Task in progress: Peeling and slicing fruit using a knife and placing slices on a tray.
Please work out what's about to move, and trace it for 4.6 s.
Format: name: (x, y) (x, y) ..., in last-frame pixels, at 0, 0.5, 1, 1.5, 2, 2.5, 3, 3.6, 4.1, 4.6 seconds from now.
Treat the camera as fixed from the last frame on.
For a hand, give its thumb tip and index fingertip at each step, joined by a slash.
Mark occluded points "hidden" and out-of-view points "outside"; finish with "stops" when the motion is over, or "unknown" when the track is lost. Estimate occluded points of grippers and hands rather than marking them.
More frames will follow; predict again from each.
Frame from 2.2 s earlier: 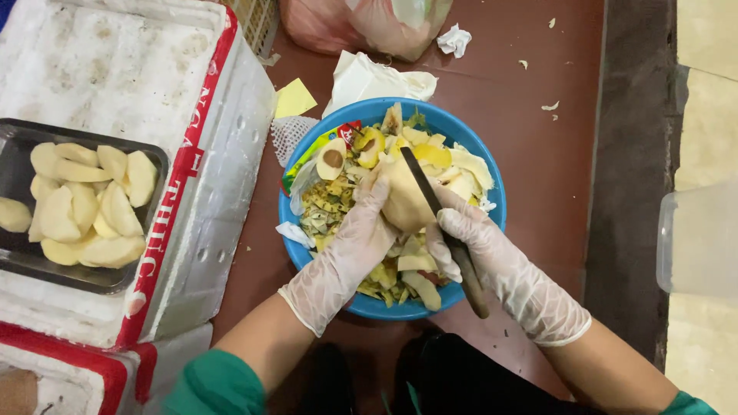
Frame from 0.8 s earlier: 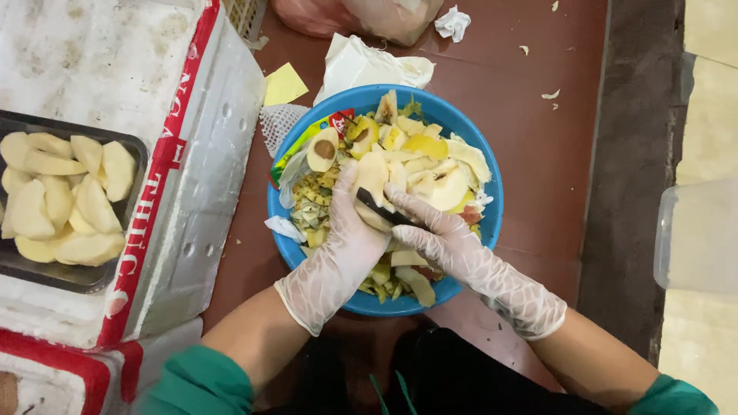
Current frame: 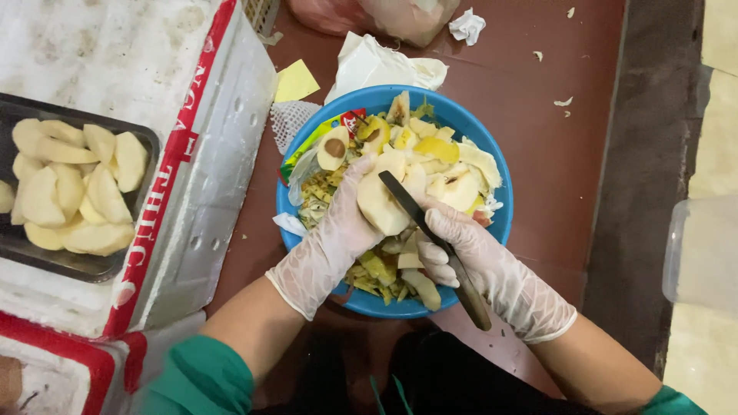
dark-bladed knife: (436, 246) (426, 246) (422, 239) (439, 244) (404, 223) (412, 237) (410, 235) (405, 230) (402, 231) (424, 223)
peeled fruit half: (385, 196) (361, 170) (360, 168) (374, 174) (376, 176) (366, 188) (361, 182) (364, 165) (364, 167) (337, 178)
left hand: (377, 149)/(398, 154) (341, 147)/(369, 143) (314, 139)/(344, 135) (402, 202)/(367, 151) (332, 139)/(374, 140) (362, 151)/(390, 142) (344, 152)/(357, 135) (356, 149)/(350, 105) (343, 146)/(347, 112) (307, 148)/(333, 132)
right hand: (427, 214)/(407, 189) (422, 220)/(402, 207) (421, 196)/(404, 245) (415, 210)/(414, 151) (375, 229)/(381, 164) (383, 236)/(384, 167) (373, 233)/(373, 173) (388, 213)/(392, 170) (389, 204)/(390, 166) (407, 196)/(407, 147)

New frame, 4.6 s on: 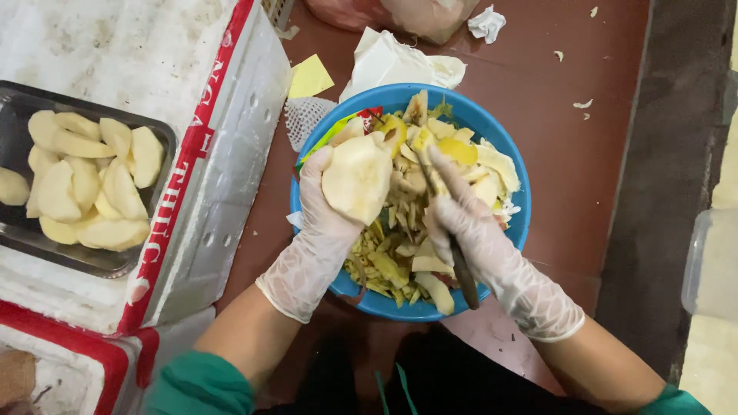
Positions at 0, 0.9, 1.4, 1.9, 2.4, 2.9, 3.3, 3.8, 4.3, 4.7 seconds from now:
dark-bladed knife: (449, 228) (434, 246) (453, 229) (430, 249) (452, 206) (394, 209) (358, 218) (330, 223) (318, 220) (319, 215)
peeled fruit half: (357, 179) (377, 183) (368, 183) (365, 184) (377, 183) (342, 172) (312, 180) (265, 182) stops
pale fruit slice: hidden hidden hidden hidden hidden hidden (342, 157) (307, 156) stops
left hand: (329, 148)/(355, 131) (358, 151)/(369, 123) (340, 151)/(361, 138) (332, 143)/(360, 135) (363, 175)/(369, 159) (323, 163)/(323, 151) (299, 172)/(297, 160) (277, 189)/(286, 150) (259, 182)/(256, 153) (258, 186)/(266, 163)
right hand: (434, 201)/(433, 150) (396, 222)/(394, 180) (435, 192)/(430, 154) (392, 263)/(395, 175) (434, 180)/(406, 132) (372, 189)/(369, 139) (333, 199)/(334, 165) (306, 201)/(302, 159) (294, 202)/(286, 159) (297, 197)/(287, 158)

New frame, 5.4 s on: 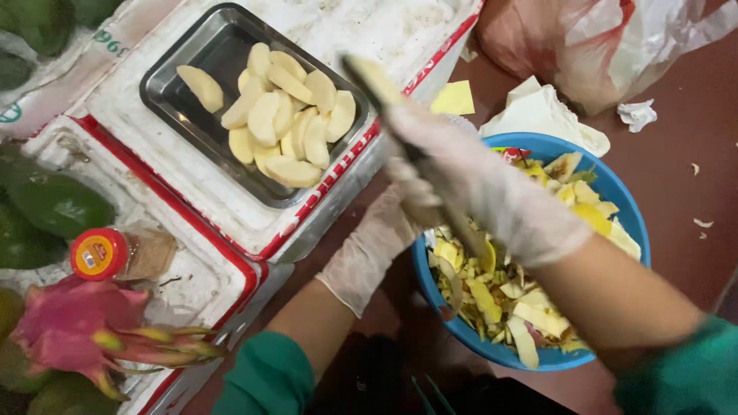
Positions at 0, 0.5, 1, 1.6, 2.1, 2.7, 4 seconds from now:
dark-bladed knife: (413, 156) (371, 98) (517, 252) (524, 253) (516, 250) (513, 247) (544, 254)
peeled fruit half: (424, 207) (439, 204) (474, 202) (483, 201) (481, 202) (473, 204) (462, 206)
pale fruit slice: (375, 81) (249, 126) stops
pale fruit slice: hidden hidden (489, 194) (500, 194) (499, 194) (501, 189) (279, 120)
left hand: (408, 162)/(428, 158) (417, 168)/(435, 166) (458, 170)/(481, 169) (504, 177)/(488, 162) (516, 181)/(494, 165) (471, 185)/(475, 177) (439, 176)/(466, 172)
right hand: (395, 108)/(375, 100) (352, 77)/(346, 30) (513, 229)/(495, 185) (516, 232)/(505, 187) (510, 227)/(503, 189) (510, 216)/(497, 189) (543, 228)/(506, 189)

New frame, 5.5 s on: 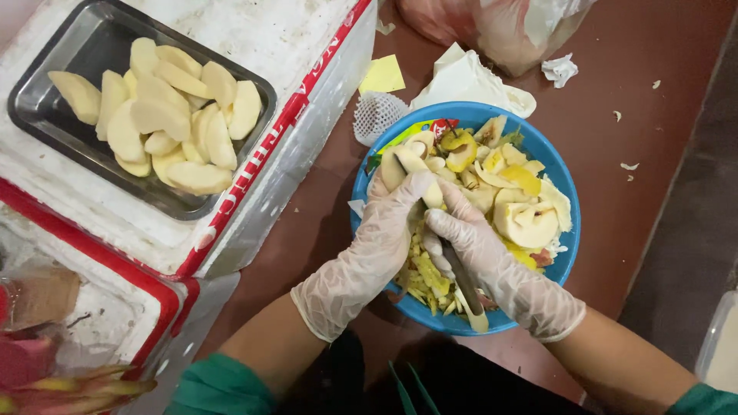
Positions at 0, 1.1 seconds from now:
dark-bladed knife: (439, 234) (459, 241)
peeled fruit half: (409, 176) (415, 196)
left hand: (427, 159)/(416, 144) (402, 176)/(418, 144)
right hand: (428, 213)/(424, 173) (461, 225)/(428, 177)

